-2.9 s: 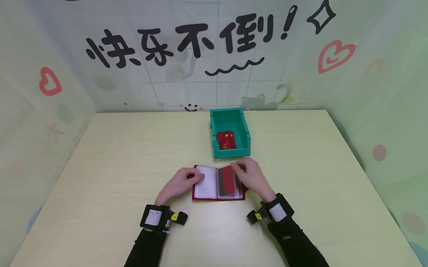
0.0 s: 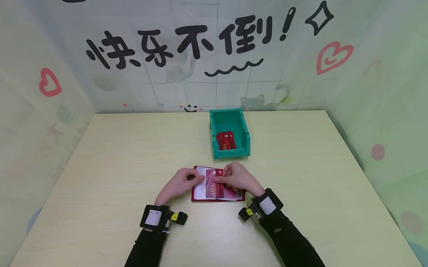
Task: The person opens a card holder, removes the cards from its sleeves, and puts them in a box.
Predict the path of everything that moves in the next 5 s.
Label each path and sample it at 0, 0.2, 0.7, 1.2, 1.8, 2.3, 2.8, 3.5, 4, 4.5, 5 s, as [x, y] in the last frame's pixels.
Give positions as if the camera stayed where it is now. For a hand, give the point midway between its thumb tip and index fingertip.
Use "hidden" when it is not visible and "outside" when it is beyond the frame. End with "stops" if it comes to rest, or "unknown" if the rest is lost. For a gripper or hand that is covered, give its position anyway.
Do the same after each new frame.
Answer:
red VIP card: [215, 183] [217, 183] [223, 183] [225, 181] [231, 156] [230, 138] [226, 136] [225, 141] [222, 142] [224, 142] [226, 141]
right hand: [217, 177] [219, 177] [223, 178] [225, 175] [230, 151] [229, 129] [225, 124] [224, 136] [222, 139] [223, 139] [223, 142]

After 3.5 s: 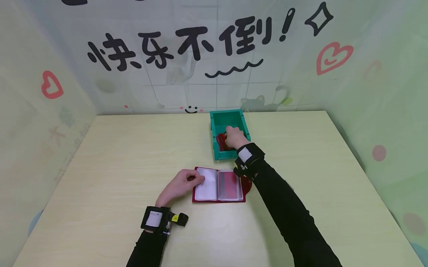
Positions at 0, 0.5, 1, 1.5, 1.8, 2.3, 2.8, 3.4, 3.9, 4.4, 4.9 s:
left hand: [200, 180] [200, 181] [200, 180] [201, 180] [202, 179] [203, 174] [202, 172] [203, 172] stops
right hand: [224, 137] [223, 140] [223, 139] [223, 143] [225, 168] [227, 177] [226, 175] [226, 174] [226, 174] [228, 172] [222, 172]

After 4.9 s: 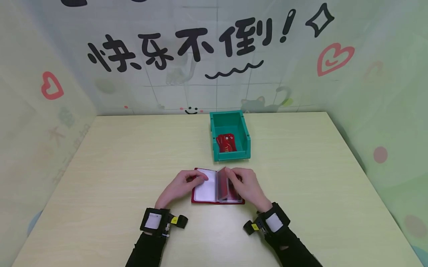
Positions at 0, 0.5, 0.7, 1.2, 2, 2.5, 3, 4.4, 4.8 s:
red VIP card: [223, 183] [210, 185] [208, 186] [209, 187] [211, 187] [214, 186] [225, 185] [227, 140] [225, 144]
right hand: [222, 174] [212, 180] [214, 179] [214, 181] [217, 180] [217, 182] [227, 180] [227, 131] [225, 134]

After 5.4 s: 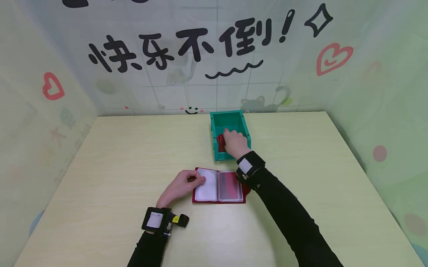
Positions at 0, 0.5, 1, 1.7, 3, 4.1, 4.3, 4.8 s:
red VIP card: [231, 186] [231, 186] [231, 186] [230, 185] [229, 186] [212, 182] [211, 183] [208, 183]
right hand: [222, 136] [220, 163] [225, 174] [227, 174] [231, 171] [214, 181] [214, 181] [215, 176]

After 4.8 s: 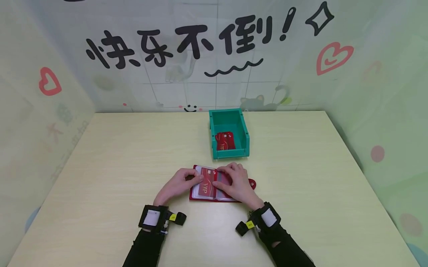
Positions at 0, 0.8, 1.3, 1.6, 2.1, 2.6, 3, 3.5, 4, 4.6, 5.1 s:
red VIP card: [207, 182] [209, 184] [214, 184] [216, 184] [222, 184] [225, 173] [229, 154] [229, 138] [225, 141] stops
right hand: [213, 175] [215, 179] [218, 179] [219, 179] [223, 177] [226, 170] [230, 151] [229, 127] [224, 136] [223, 140] [230, 172]

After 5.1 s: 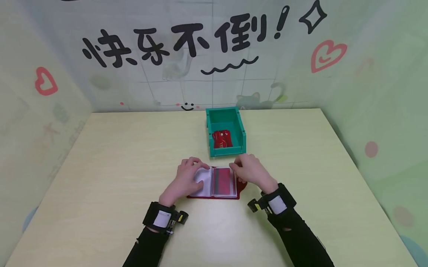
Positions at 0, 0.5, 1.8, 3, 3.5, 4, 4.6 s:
red VIP card: [224, 181] [222, 179] [204, 181] [210, 181] [217, 179] [224, 155] [225, 136]
left hand: [204, 174] [212, 175] [195, 177] stops
right hand: [227, 168] [224, 173] [208, 178] [212, 176] [218, 174] [224, 152] [224, 131]

